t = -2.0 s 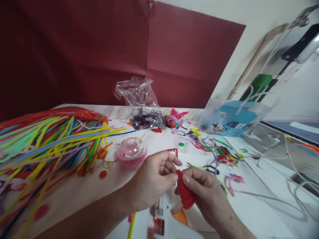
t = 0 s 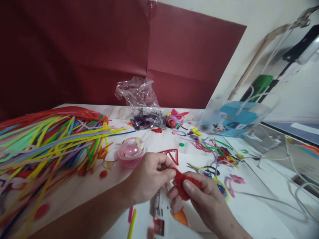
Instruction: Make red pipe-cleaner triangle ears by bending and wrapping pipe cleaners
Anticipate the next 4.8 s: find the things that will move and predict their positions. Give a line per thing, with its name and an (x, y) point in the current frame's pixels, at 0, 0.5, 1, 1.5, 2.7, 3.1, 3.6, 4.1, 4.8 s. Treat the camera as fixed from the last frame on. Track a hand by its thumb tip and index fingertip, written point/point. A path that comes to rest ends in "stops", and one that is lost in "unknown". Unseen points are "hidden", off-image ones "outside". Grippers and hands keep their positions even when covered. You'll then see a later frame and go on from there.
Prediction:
solid wrapped red pipe-cleaner triangle: (183, 185) (190, 179) (181, 186) (183, 180) (175, 182) (174, 184) (179, 181) (175, 172) (178, 166)
left hand: (177, 172)/(177, 176) (178, 157)/(174, 170) (178, 159)/(172, 169) (170, 159)/(168, 166) (176, 166)/(172, 170) (176, 169)/(172, 174) (177, 175)/(172, 181) (175, 168)/(171, 174) (179, 169)/(171, 175)
right hand: (181, 181)/(174, 189) (187, 180)/(181, 161) (186, 179)/(175, 166) (189, 186)/(186, 183) (176, 176)/(175, 183) (175, 175)/(176, 187) (180, 171)/(184, 186) (179, 171)/(186, 188) (182, 171)/(186, 186)

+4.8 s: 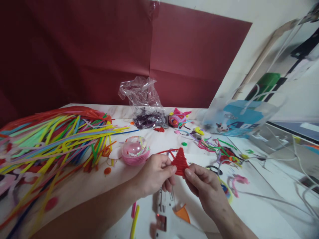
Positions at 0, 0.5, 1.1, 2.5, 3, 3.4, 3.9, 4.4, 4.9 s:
solid wrapped red pipe-cleaner triangle: (180, 163) (183, 165) (183, 168) (195, 158) (199, 156) (188, 155) (187, 162) (184, 175) (184, 175)
left hand: (181, 167)/(173, 173) (184, 160)/(183, 159) (180, 161)/(179, 172) (179, 165)/(176, 170) (168, 198)/(165, 205) (160, 203)/(161, 211) (161, 205)/(162, 211) (159, 171)/(161, 174) (171, 158)/(170, 159)
right hand: (184, 169)/(188, 183) (180, 173)/(177, 176) (183, 166)/(186, 180) (194, 158)/(197, 170) (200, 157)/(200, 161) (192, 147)/(192, 145) (176, 149)/(176, 146) (189, 148)/(193, 154) (179, 168)/(183, 175)

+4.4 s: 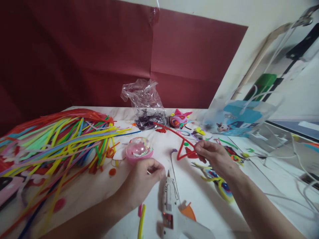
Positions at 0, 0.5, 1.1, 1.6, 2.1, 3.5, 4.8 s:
left hand: (166, 170)/(167, 173) (177, 156)/(176, 157) (173, 152)/(176, 153) (173, 155)/(172, 156) (171, 153)/(173, 153) (163, 145)/(166, 142) (162, 144)/(164, 143)
right hand: (193, 147)/(197, 153) (185, 166)/(189, 172) (173, 157)/(178, 164) (170, 157)/(174, 162) (172, 155)/(174, 158) (170, 145)/(169, 161) (169, 144)/(174, 150)

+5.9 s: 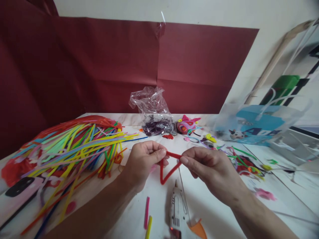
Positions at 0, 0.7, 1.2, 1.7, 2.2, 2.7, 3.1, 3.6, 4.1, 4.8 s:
red pipe-cleaner triangle outline: (169, 165) (167, 169) (169, 185) (174, 191) (180, 185) (179, 178) (171, 158) (170, 153) (170, 152) (173, 151)
left hand: (167, 149)/(166, 153) (170, 154)/(170, 160) (174, 167)/(178, 171) (179, 172)/(178, 172) (182, 166)/(175, 165) (178, 159)/(176, 157) (164, 149)/(162, 151) (161, 147)/(159, 148) (160, 146)/(158, 149) (165, 147)/(165, 152)
right hand: (181, 157)/(187, 172) (176, 159)/(182, 169) (176, 170)/(180, 177) (178, 169)/(183, 176) (179, 164)/(181, 172) (175, 163)/(178, 173) (170, 158)/(170, 163) (166, 162)/(168, 168) (164, 165)/(168, 171) (168, 160)/(175, 169)

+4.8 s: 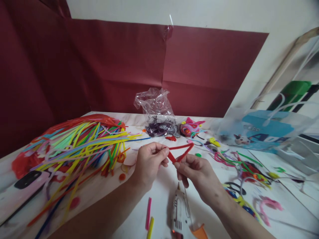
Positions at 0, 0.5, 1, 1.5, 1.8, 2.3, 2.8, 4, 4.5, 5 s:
red pipe-cleaner triangle outline: (178, 152) (180, 151) (174, 148) (178, 156) (185, 162) (188, 170) (191, 167) (193, 168) (195, 171) (192, 177)
left hand: (170, 148)/(169, 153) (174, 151)/(174, 154) (174, 152)/(172, 157) (177, 159)/(173, 165) (181, 166)/(178, 173) (182, 179)/(181, 184) (188, 175)/(186, 171) (183, 168)/(181, 172) (188, 166)/(184, 175) (181, 168)/(180, 175)
right hand: (173, 161)/(180, 171) (176, 161)/(183, 171) (188, 158)/(183, 156) (178, 168)/(178, 164) (178, 170)/(181, 150) (180, 181)/(178, 170) (184, 171)/(185, 168) (181, 163)/(185, 171) (184, 167)/(187, 172) (184, 158)/(186, 171)

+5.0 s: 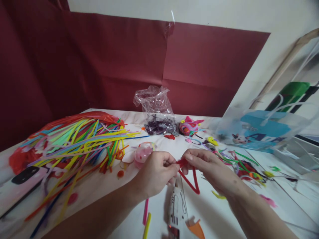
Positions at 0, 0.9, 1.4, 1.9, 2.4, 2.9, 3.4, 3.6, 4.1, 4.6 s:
red pipe-cleaner triangle outline: (190, 174) (182, 173) (183, 175) (187, 174) (182, 160) (181, 164) (176, 151) stops
left hand: (179, 165)/(177, 172) (175, 159)/(174, 169) (178, 163)/(177, 168) (181, 165)/(177, 172) (177, 157)/(174, 162) (175, 150)/(175, 158) (168, 147)/(167, 153) (170, 147)/(168, 154) (171, 151)/(167, 160) (169, 153)/(168, 160)
right hand: (183, 156)/(184, 168) (179, 159)/(183, 169) (179, 158)/(182, 168) (183, 159)/(187, 172) (190, 147)/(191, 164) (186, 154)/(194, 170) (182, 154)/(185, 165) (178, 157)/(185, 168) (178, 158)/(187, 169) (179, 157)/(187, 170)

